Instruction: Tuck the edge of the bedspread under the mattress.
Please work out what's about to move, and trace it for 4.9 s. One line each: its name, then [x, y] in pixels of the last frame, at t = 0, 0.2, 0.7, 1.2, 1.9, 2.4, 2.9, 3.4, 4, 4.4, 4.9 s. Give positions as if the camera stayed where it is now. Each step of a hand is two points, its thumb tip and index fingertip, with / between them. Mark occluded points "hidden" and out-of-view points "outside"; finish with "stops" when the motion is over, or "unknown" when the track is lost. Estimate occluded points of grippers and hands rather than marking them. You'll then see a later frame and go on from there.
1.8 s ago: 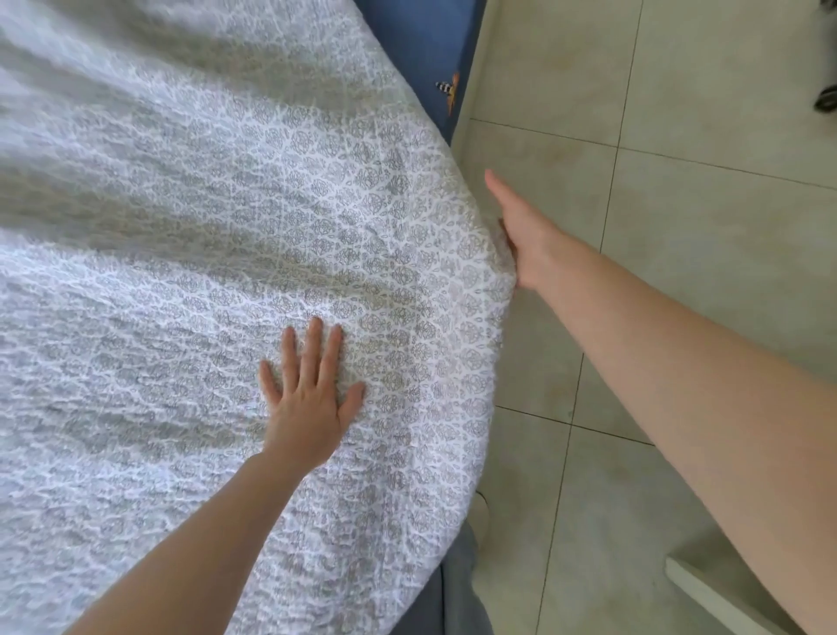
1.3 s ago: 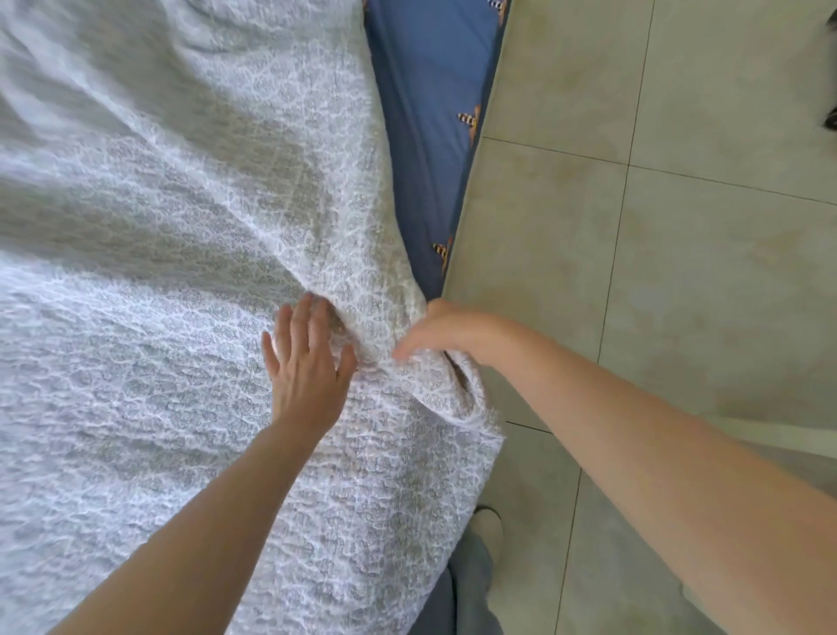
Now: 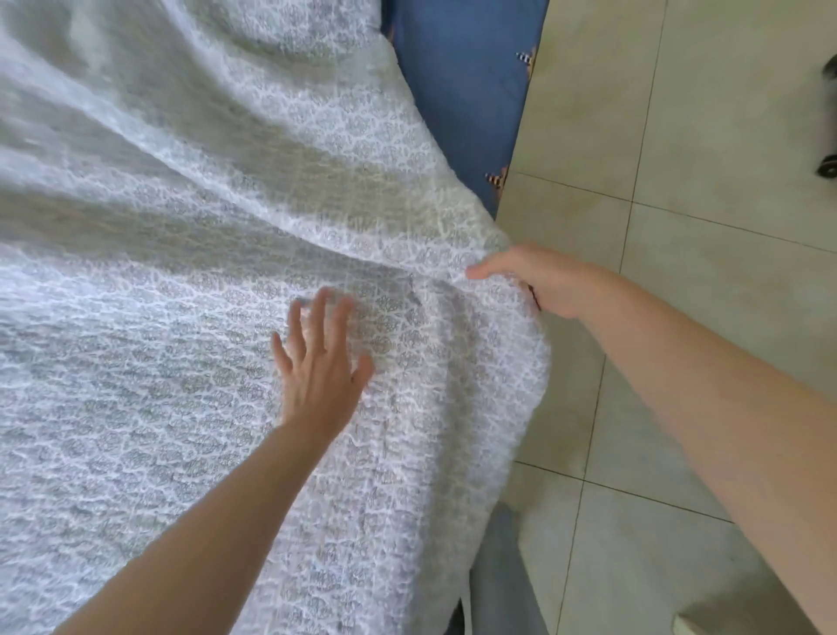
white and grey patterned bedspread: [249, 308] [257, 283] [263, 241] [247, 267] [322, 219] [320, 194] [315, 174] [264, 147] [275, 149] [306, 121] [297, 116]
left hand: [368, 347]/[342, 298] [395, 317]/[369, 272] [412, 209]/[395, 251] [340, 282]/[315, 285] [359, 231]/[359, 230] [370, 179]/[364, 228] [367, 236]/[358, 247] [368, 177]/[353, 183] [374, 247]/[347, 226] [371, 202]/[352, 169] [333, 126]/[331, 135]
right hand: [447, 275]/[475, 267] [477, 230]/[486, 231] [421, 307]/[449, 320] [390, 258]/[411, 257] [616, 176]/[619, 176] [523, 122]/[552, 156] [533, 148]/[533, 154] [443, 61]/[463, 106] [470, 13]/[482, 22] [463, 36]/[486, 50] [455, 80]/[478, 75]

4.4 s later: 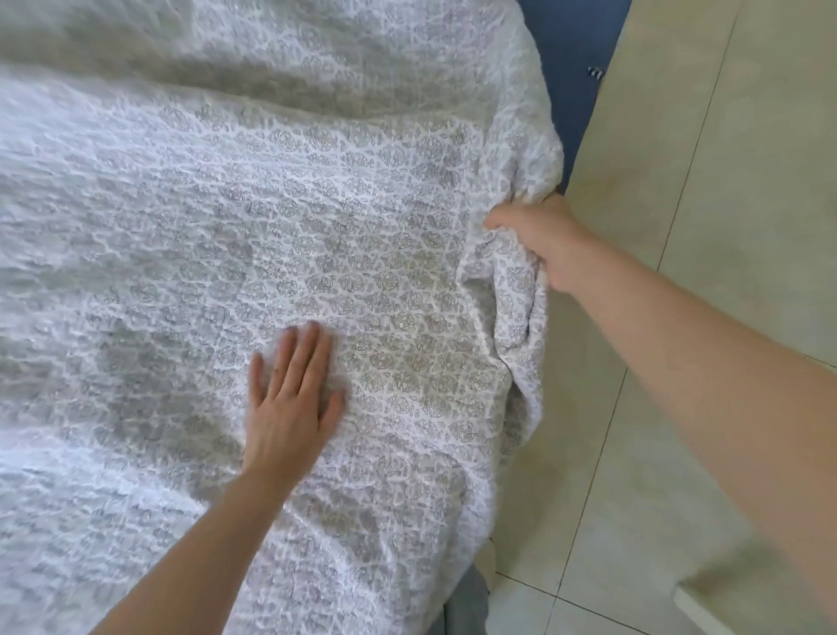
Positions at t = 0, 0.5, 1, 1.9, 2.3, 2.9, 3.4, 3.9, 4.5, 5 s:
white and grey patterned bedspread: [268, 295] [260, 278] [279, 273] [326, 235] [364, 213] [402, 184] [376, 177] [344, 148] [342, 93] [292, 107]
left hand: [340, 385]/[323, 334] [306, 280]/[305, 283] [339, 250]/[329, 240] [415, 274]/[403, 228] [426, 243]/[423, 208] [486, 155]/[478, 153] [472, 138]/[461, 147] [442, 210]/[433, 191] [476, 123]/[472, 98] [476, 114]/[469, 138]
right hand: [468, 217]/[499, 208] [457, 246]/[487, 227] [486, 216]/[527, 205] [596, 186]/[614, 192] [678, 100]/[608, 157] [598, 162]/[601, 208] [681, 173]/[669, 180] [516, 94]/[529, 115] [585, 45]/[563, 104] [411, 53]/[457, 64]

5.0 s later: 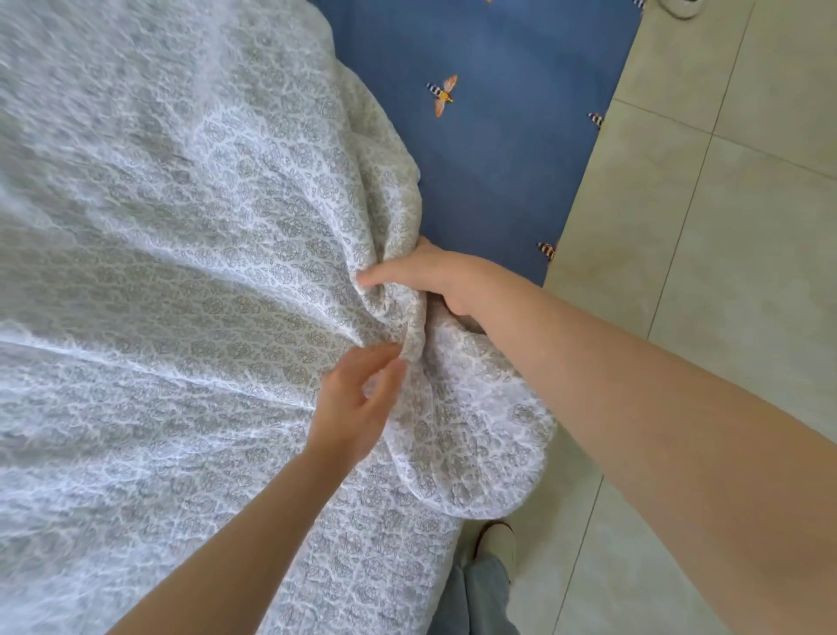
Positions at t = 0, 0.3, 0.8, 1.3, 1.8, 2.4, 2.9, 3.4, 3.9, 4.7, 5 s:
white and grey patterned bedspread: [229, 327] [239, 311] [281, 277] [280, 259] [301, 243] [368, 213] [425, 164] [403, 182] [369, 156] [334, 128] [332, 119]
left hand: [401, 355]/[405, 347] [315, 376]/[317, 366] [407, 344]/[385, 303] [408, 348]/[389, 302] [435, 272]/[416, 216] [497, 166]/[489, 170] [538, 123]/[521, 138] [533, 166]/[508, 177] [490, 207]/[484, 200] [440, 237]/[433, 194] [436, 199]/[427, 148]
right hand: [344, 277]/[405, 245] [395, 231]/[409, 216] [439, 155]/[527, 171] [472, 111]/[489, 82] [519, 52]/[562, 99] [649, 113]/[598, 154] [624, 107]/[593, 122] [697, 220]/[704, 227] [536, 56]/[558, 88] outside [464, 30]/outside

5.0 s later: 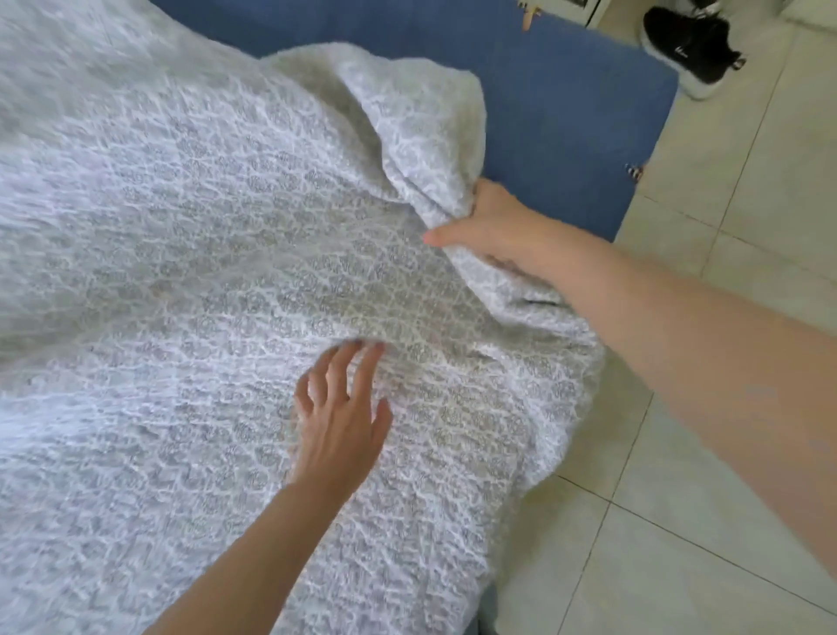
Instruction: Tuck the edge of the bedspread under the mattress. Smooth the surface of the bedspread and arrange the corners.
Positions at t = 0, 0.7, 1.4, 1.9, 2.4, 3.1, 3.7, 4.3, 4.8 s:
white and grey patterned bedspread: [262, 334] [284, 298] [387, 255] [458, 221] [414, 225] [403, 210] [405, 197] [447, 171] [499, 139]
left hand: [383, 403]/[376, 347] [423, 380]/[412, 336] [549, 340]/[496, 256] [572, 141]/[558, 172] [520, 182]/[506, 246] [556, 229]/[532, 175] [565, 234]/[549, 186] [479, 55]/[458, 106] [507, 36]/[502, 53]
right hand: [419, 240]/[441, 183] [466, 148]/[527, 105] [626, 144]/[656, 117] [615, 208]/[613, 141] [562, 197]/[593, 135] [712, 68]/[717, 55] [691, 73]/[701, 16] [670, 75]/[645, 75] [682, 26]/[666, 26]

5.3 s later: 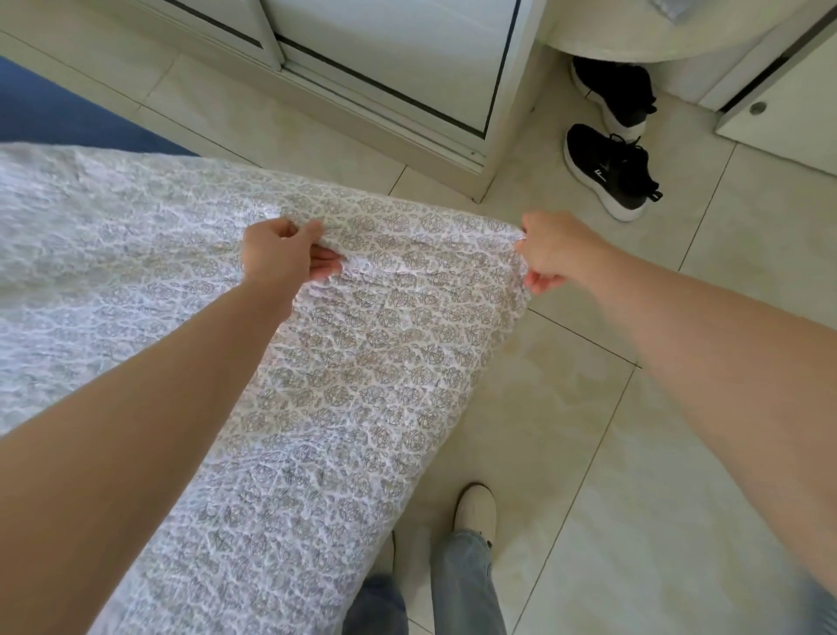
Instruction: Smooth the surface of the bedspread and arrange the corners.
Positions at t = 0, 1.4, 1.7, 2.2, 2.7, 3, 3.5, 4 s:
white and grey patterned bedspread: [242, 360] [135, 393] [129, 390] [108, 381] [113, 423] [108, 462] [120, 460] [125, 438]
left hand: [320, 228]/[321, 244] [228, 383]/[214, 407] [223, 355]/[212, 379] [285, 366]/[278, 384] [407, 488]/[358, 450] [386, 471]/[371, 476] [428, 483]/[421, 495] [232, 403]/[184, 408]
right hand: [530, 258]/[529, 248] [331, 396]/[331, 375] [330, 375]/[335, 370] [339, 289]/[362, 229] [402, 288]/[436, 252] [445, 284]/[434, 262] [460, 282]/[466, 278] [325, 237]/[346, 213]

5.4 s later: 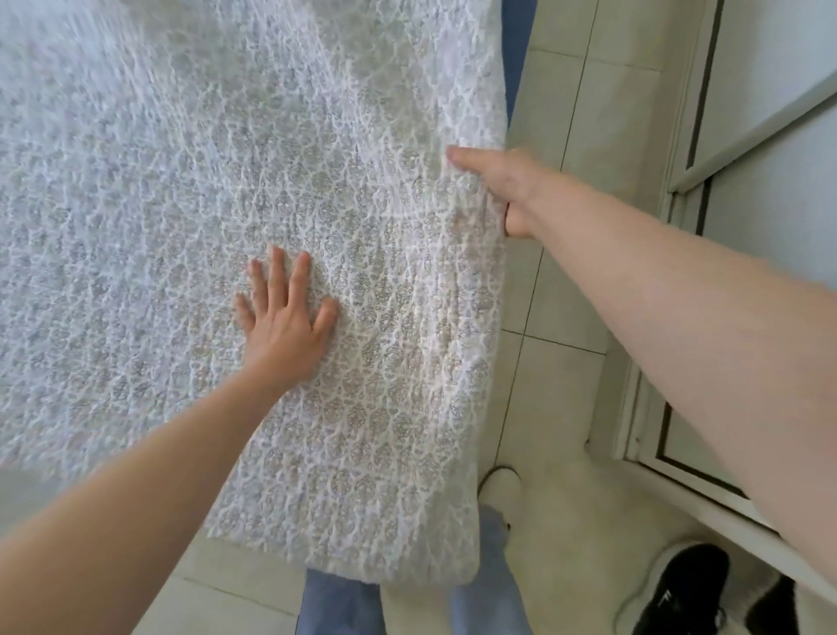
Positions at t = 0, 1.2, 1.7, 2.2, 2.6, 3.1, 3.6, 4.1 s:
white and grey patterned bedspread: [255, 268] [283, 158] [262, 79] [256, 55] [280, 55] [306, 8] outside outside
left hand: [334, 298]/[304, 252] [333, 191]/[299, 148] [345, 117]/[312, 62] [339, 123]/[311, 75] [351, 116]/[329, 78] [385, 67]/[361, 24] outside [445, 2]/outside
right hand: [432, 150]/[465, 163] [503, 84]/[523, 100] outside/[451, 6] outside outside outside outside outside

